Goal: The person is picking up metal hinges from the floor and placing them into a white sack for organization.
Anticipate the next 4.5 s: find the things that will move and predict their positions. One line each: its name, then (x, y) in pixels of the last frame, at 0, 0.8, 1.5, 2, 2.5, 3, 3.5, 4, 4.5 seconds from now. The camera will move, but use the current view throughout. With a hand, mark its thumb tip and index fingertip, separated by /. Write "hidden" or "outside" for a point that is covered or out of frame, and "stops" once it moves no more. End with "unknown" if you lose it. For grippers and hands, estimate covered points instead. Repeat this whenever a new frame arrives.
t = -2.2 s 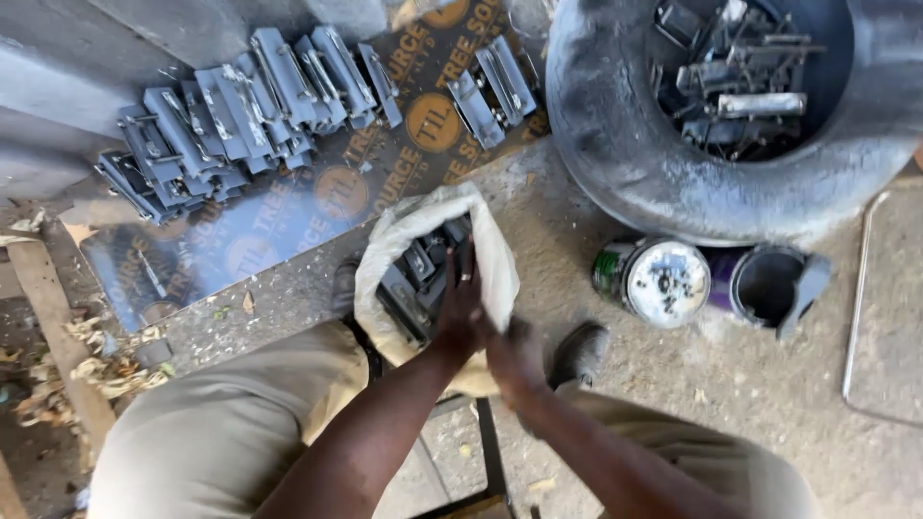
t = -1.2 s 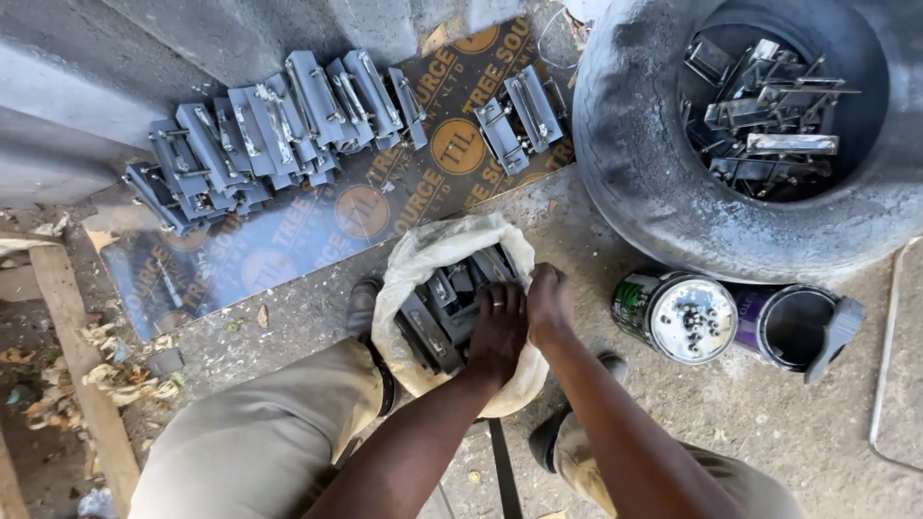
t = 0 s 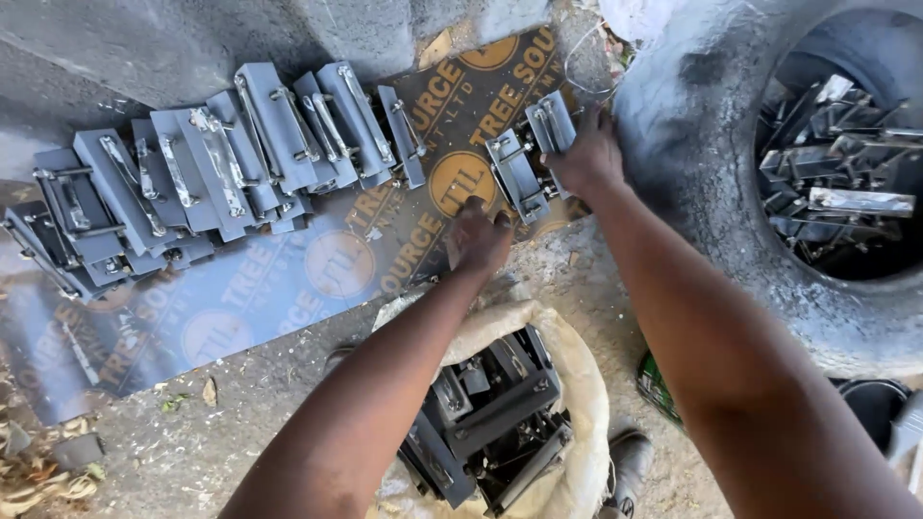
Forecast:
white woven sack: (498, 411) (498, 411) (498, 411) (498, 411) (498, 411) (479, 425) (452, 419) (441, 426) (410, 423)
bunch of grey metal hinges: (548, 130) (588, 196) (495, 362) (447, 360) (482, 345) (458, 443) (421, 380) (433, 373) (305, 410)
left hand: (506, 215)/(489, 210) (503, 317)/(472, 279) (464, 310)/(513, 305) (450, 316)/(479, 277) (472, 313)/(474, 351) (436, 297)/(445, 299) (431, 307)/(434, 320) (456, 325)/(453, 340) (361, 248)/(371, 257)
right hand: (541, 158)/(591, 104) (591, 211)/(615, 172) (545, 367)/(565, 320) (569, 350)/(521, 294) (524, 363)/(550, 294) (492, 452)/(501, 359) (466, 353)/(498, 295) (447, 372)/(492, 295) (426, 272)/(426, 269)

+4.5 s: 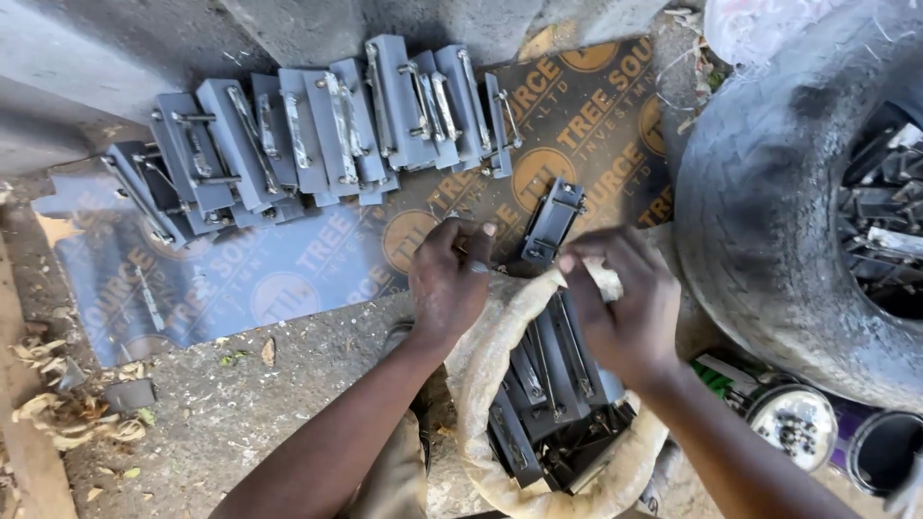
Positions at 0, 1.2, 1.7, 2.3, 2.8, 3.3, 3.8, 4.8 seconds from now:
bunch of grey metal hinges: hidden (493, 179) (526, 273) (633, 365) (551, 391) (567, 353) (580, 340) (605, 348)
left hand: (485, 229)/(489, 240) (473, 182)/(443, 158) (482, 210)/(480, 210) (565, 291)/(571, 320) (508, 319)/(503, 309) (509, 312)/(503, 319) (507, 309)/(504, 295) (528, 345)/(517, 357)
right hand: (556, 259)/(557, 257) (497, 222)/(539, 194) (588, 223)/(535, 254) (685, 345)/(624, 316) (531, 415)/(558, 378) (496, 365)/(521, 345) (541, 364)/(579, 334) (519, 370)/(532, 312)

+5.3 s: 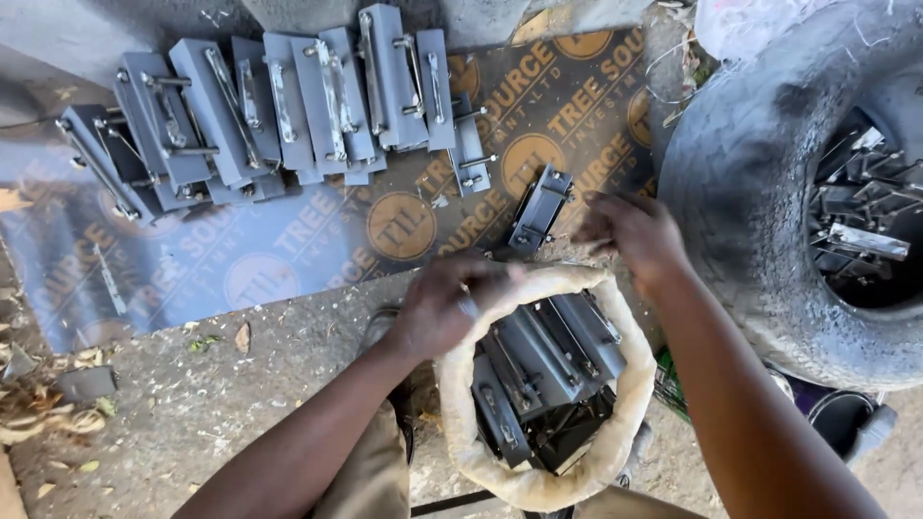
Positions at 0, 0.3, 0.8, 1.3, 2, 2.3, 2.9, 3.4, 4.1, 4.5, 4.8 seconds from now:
white woven sack: (542, 385) (546, 381) (546, 381) (546, 381) (546, 381) (546, 381) (546, 381) (546, 381) (535, 348) (533, 361) (539, 374)
grey metal hinge with bolts: (541, 209) (539, 202) (624, 203) (824, 516) (612, 500) (578, 489) (528, 379) (528, 396) hidden hidden hidden
grey metal hinge with bolts: (470, 147) (470, 147) (487, 189) (412, 341) (462, 493) (457, 434) (437, 444) (443, 463) outside outside (650, 486)
left hand: (510, 274)/(494, 302) (466, 182)/(450, 194) (475, 203)/(477, 204) (399, 360)/(361, 299) (463, 395)/(434, 370) (451, 356)/(433, 353) (411, 361)/(416, 352) (411, 373)/(420, 361) (559, 379)/(518, 362) (634, 484)/(646, 408) (615, 461)/(634, 421)
right hand: (590, 209)/(585, 227) (541, 210)/(560, 215) (619, 187)/(627, 188) (805, 410)/(715, 367) (579, 478)/(592, 386) (555, 462)/(559, 395) (479, 398)/(479, 350) (469, 428)/(462, 362) (597, 415)/(615, 406) (643, 438)/(644, 426) (665, 459)/(656, 450)

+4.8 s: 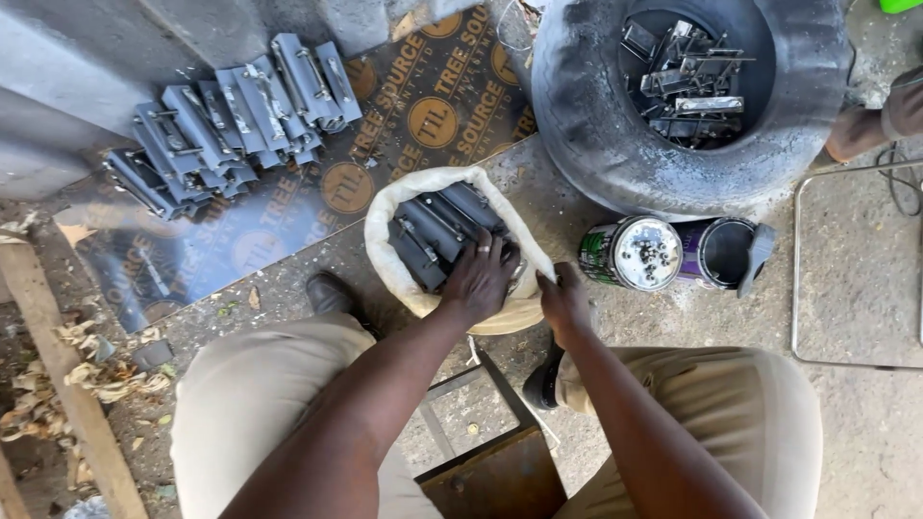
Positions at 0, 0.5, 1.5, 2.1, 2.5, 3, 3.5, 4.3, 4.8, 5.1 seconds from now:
white woven sack: (456, 251) (461, 252) (464, 270) (464, 270) (464, 270) (464, 270) (465, 273) (461, 251) stops
bunch of grey metal hinges: (260, 104) (260, 104) (260, 104) (242, 80) (275, 87) (472, 194) (481, 223) (483, 254) (489, 254) (490, 245)
left hand: (510, 283)/(514, 251) (523, 295)/(520, 254) (276, 101)/(240, 91) (250, 85)/(245, 94) (243, 81)/(232, 94) (511, 201)/(449, 165) (490, 224)/(449, 176) (488, 231)/(479, 217) (481, 243)/(473, 235) (474, 233)/(467, 222)
right hand: (541, 271)/(544, 274) (522, 285)/(537, 280) (422, 207)/(419, 186) (410, 198)/(410, 185) (467, 172)/(489, 163) (497, 171)/(494, 179) (518, 282)/(541, 256) (547, 243)/(554, 231) (529, 239)/(550, 226) (533, 233)/(544, 221)

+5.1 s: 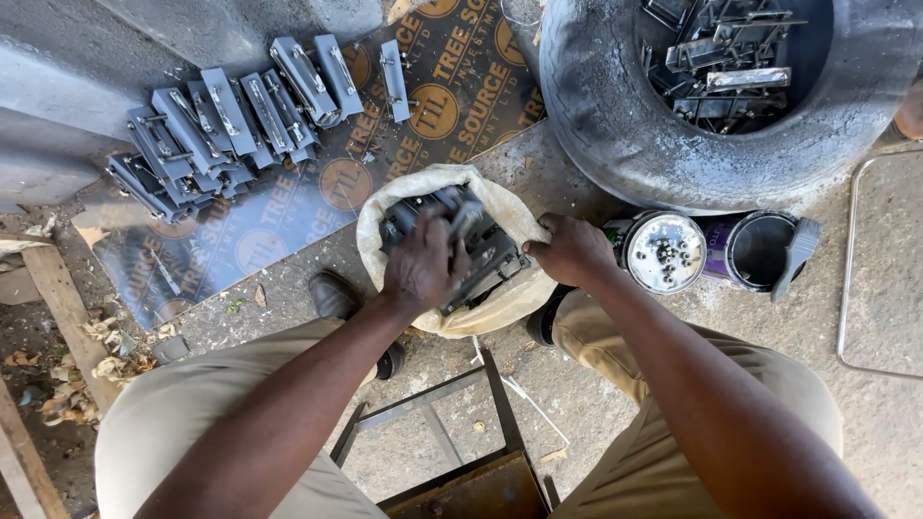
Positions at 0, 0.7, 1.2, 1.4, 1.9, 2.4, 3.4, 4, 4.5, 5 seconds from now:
bunch of grey metal hinges: (394, 81) (394, 81) (394, 81) (394, 81) (394, 81) (394, 81) (394, 81) (365, 66) (407, 103) (289, 58)
left hand: (458, 241)/(450, 229) (493, 226)/(500, 223) (503, 211)/(508, 210) (510, 204)/(505, 206) (507, 219)/(495, 219) (510, 212)/(505, 196) (422, 101)/(385, 82) (407, 81)/(371, 98) (418, 144)/(396, 111) (291, 54)/(284, 50)
right hand: (528, 236)/(542, 221) (542, 217)/(545, 200) (564, 219)/(563, 198) (563, 221)/(555, 201) (557, 219)/(553, 200) (556, 220)/(552, 201) (541, 237)/(544, 209) (526, 252)/(525, 227) (518, 251)/(515, 229) (523, 226)/(528, 207)

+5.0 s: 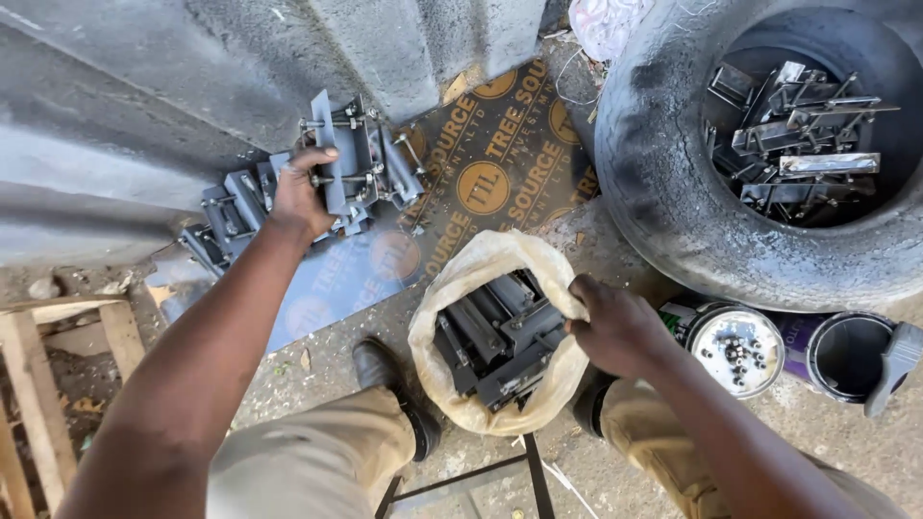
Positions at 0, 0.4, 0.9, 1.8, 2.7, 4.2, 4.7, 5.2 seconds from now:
white woven sack: (499, 332) (502, 339) (509, 332) (493, 363) (493, 363) (516, 317) (520, 316) (513, 327)
bunch of grey metal hinges: (340, 156) (441, 294) (537, 343) (500, 288) (483, 266) (521, 281) (530, 287) hidden
left hand: (343, 153)/(336, 146) (458, 338)/(440, 235) (535, 383)/(556, 297) (469, 250)/(469, 246) (457, 240)/(459, 219) (513, 224)/(525, 213) (524, 227)/(534, 224) (553, 242)/(558, 222)
right hand: (569, 323)/(575, 300) (570, 341)/(587, 301) (595, 333)/(602, 294) (535, 289)/(541, 245) (473, 304)/(509, 226) (520, 301)/(543, 243) (560, 310)/(536, 257) (550, 304)/(537, 271)

